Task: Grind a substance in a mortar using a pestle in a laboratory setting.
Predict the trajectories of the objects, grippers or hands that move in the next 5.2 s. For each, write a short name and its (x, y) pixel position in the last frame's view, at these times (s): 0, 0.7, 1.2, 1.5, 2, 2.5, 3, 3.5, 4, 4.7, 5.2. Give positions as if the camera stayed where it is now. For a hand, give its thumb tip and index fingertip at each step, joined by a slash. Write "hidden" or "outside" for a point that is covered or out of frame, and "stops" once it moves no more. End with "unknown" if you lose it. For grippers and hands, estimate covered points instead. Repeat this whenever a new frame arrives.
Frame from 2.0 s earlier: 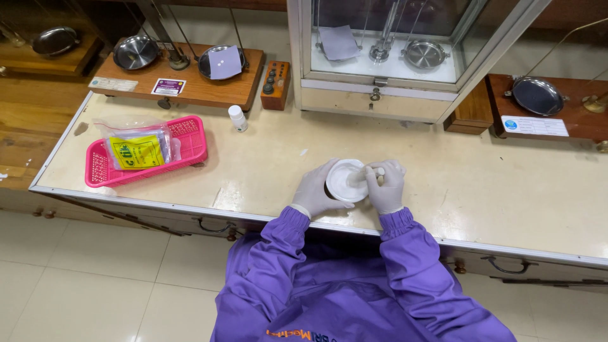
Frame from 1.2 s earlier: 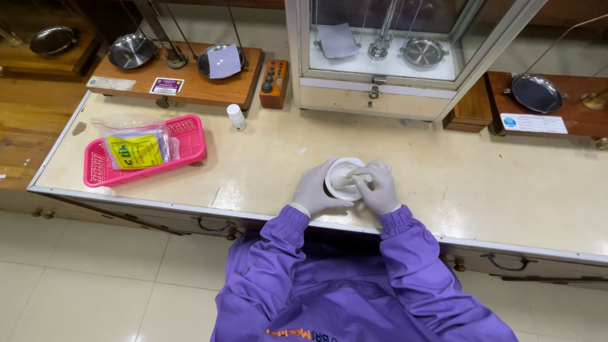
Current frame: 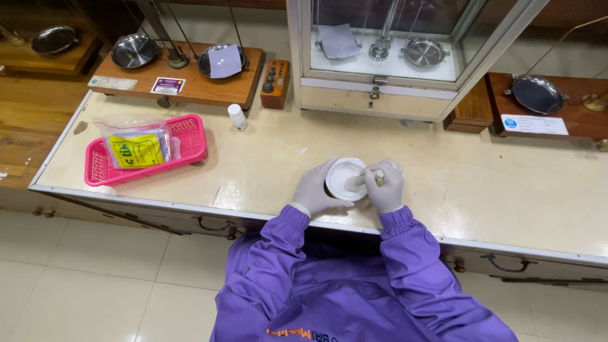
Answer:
white ceramic pestle: (364, 179) (356, 173) (367, 176) (351, 182) (360, 172) (368, 178) (357, 183) (351, 177) (364, 172) (361, 172) (367, 178)
right hand: (366, 170)/(366, 174) (358, 172)/(356, 171) (367, 168)/(368, 172) (350, 182)/(348, 181) (361, 169)/(361, 170) (369, 167)/(368, 173) (356, 175)/(355, 179) (348, 180)/(349, 176) (364, 167)/(365, 169) (363, 168)/(364, 169) (370, 169)/(370, 174)

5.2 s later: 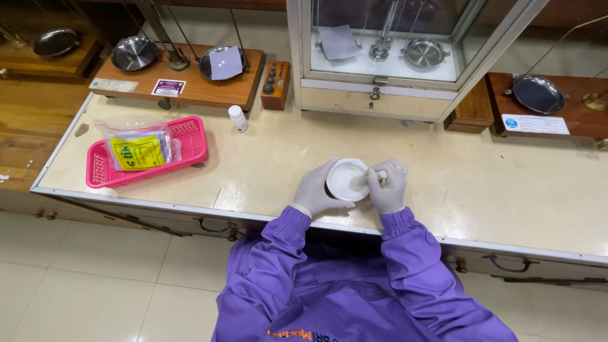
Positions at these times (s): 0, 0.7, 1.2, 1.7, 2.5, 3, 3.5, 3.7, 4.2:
white ceramic pestle: (368, 179) (363, 173) (364, 181) (354, 174) (354, 174) (353, 179) (355, 174) (353, 183) (354, 174)
right hand: (370, 169)/(370, 174) (365, 170)/(364, 169) (366, 171)/(365, 177) (353, 175)/(353, 172) (357, 173)/(356, 169) (352, 180)/(351, 177) (355, 175)/(353, 173) (354, 178)/(352, 179) (355, 174)/(355, 173)

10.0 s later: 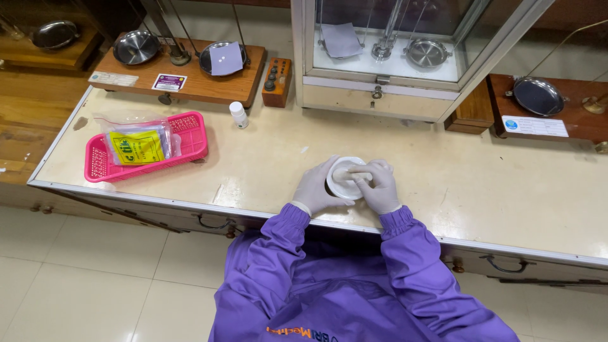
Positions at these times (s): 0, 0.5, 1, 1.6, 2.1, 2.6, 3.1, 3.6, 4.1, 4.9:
white ceramic pestle: (352, 176) (353, 176) (353, 175) (354, 180) (363, 172) (369, 178) (358, 181) (355, 173) (368, 175) (358, 172)
right hand: (352, 176)/(352, 172) (353, 176)/(354, 172) (353, 176)/(353, 172) (355, 174)/(355, 174) (364, 168)/(365, 169) (369, 169)/(371, 174) (359, 173)/(359, 177) (353, 174)/(354, 172) (370, 166)/(371, 170) (359, 172)/(359, 171)

